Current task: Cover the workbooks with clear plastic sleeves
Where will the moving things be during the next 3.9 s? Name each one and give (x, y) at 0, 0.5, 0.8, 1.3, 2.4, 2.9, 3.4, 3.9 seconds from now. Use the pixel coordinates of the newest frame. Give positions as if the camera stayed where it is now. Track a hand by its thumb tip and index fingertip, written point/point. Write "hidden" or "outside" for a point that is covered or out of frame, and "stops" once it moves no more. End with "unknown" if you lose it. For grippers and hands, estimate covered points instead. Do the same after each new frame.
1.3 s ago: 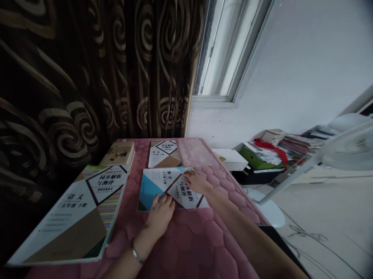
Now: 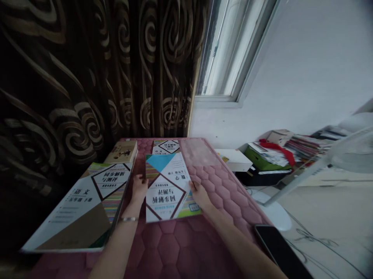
left hand: (145, 181)/(144, 176) (151, 176)/(151, 174) (157, 187)/(162, 180) (152, 196)/(157, 189) (151, 207)/(159, 202) (164, 209)/(166, 208) (148, 207)/(153, 207) (164, 210)/(169, 206)

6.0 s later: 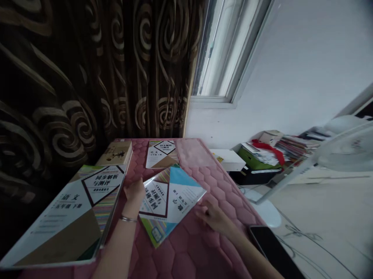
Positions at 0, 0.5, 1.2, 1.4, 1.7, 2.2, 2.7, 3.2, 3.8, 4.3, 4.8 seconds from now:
blue and white math workbook in a clear sleeve: (169, 198) (168, 185) stops
left hand: (139, 186)/(141, 182) (147, 167)/(150, 164) (151, 206)/(151, 193) (144, 208)/(143, 194) (158, 210)/(165, 202) (148, 207)/(156, 203) (129, 209)/(144, 204) (157, 210)/(163, 207) (142, 206)/(148, 207) (130, 208)/(141, 207) (155, 209)/(155, 206)
right hand: (200, 203)/(201, 206) (198, 188)/(198, 182) (196, 189)/(193, 184) (197, 189)/(194, 184) (178, 200)/(177, 196) (179, 206)/(177, 205) (199, 206)/(192, 204) (177, 211)/(175, 205) (188, 205)/(188, 206) (200, 205)/(196, 206) (182, 206)/(182, 207)

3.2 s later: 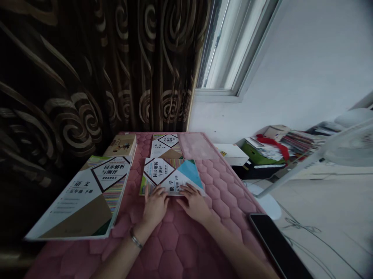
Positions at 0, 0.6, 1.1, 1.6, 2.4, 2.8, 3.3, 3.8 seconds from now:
blue and white math workbook in a clear sleeve: (171, 176) (172, 176) (171, 176) (171, 176) (171, 176) (172, 176) (169, 187) (168, 202)
left hand: (162, 197)/(167, 195) (148, 194)/(153, 195) (137, 195)/(147, 195) (160, 197)/(160, 195) (139, 197)/(152, 194) (177, 195)/(182, 198) (175, 209)/(181, 212) (141, 203)/(147, 198)
right hand: (181, 199)/(179, 194) (191, 194)/(191, 195) (203, 195)/(199, 196) (185, 195)/(185, 196) (203, 195)/(195, 194) unknown

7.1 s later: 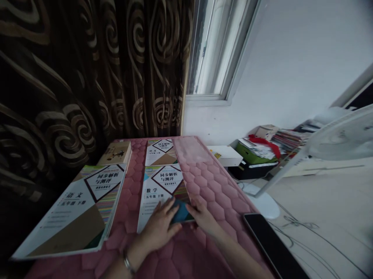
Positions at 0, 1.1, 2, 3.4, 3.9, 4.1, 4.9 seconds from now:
left hand: (172, 217)/(177, 202) (163, 202)/(169, 198) (180, 228)/(181, 215) (185, 222)/(183, 220) (185, 221)/(183, 221) (188, 224)/(184, 219) (187, 215)/(188, 219)

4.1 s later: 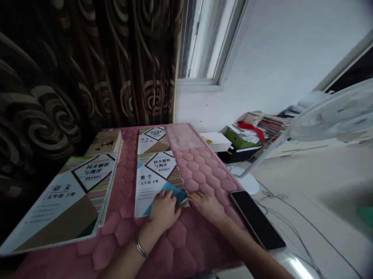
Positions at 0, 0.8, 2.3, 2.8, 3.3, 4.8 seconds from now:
left hand: (181, 205)/(176, 202) (179, 198)/(180, 201) (180, 200)/(181, 202) (181, 200)/(181, 202) (180, 200)/(181, 203) (157, 217)/(160, 198)
right hand: (191, 198)/(187, 199) (187, 194)/(183, 196) (187, 196)/(183, 198) (186, 197)/(184, 200) (186, 197)/(184, 199) (188, 221)/(179, 204)

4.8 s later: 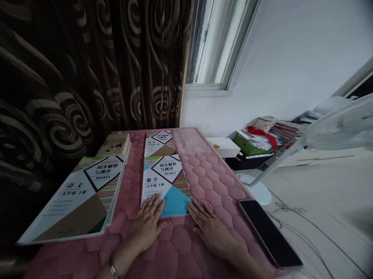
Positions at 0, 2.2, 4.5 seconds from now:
blue and white math workbook in a clear sleeve: (165, 183) (168, 176) (89, 196)
left hand: (162, 221)/(166, 201) (149, 174)/(149, 172) (68, 189)/(76, 188)
right hand: (193, 227)/(185, 209) (190, 166)/(187, 170) (115, 188)/(123, 177)

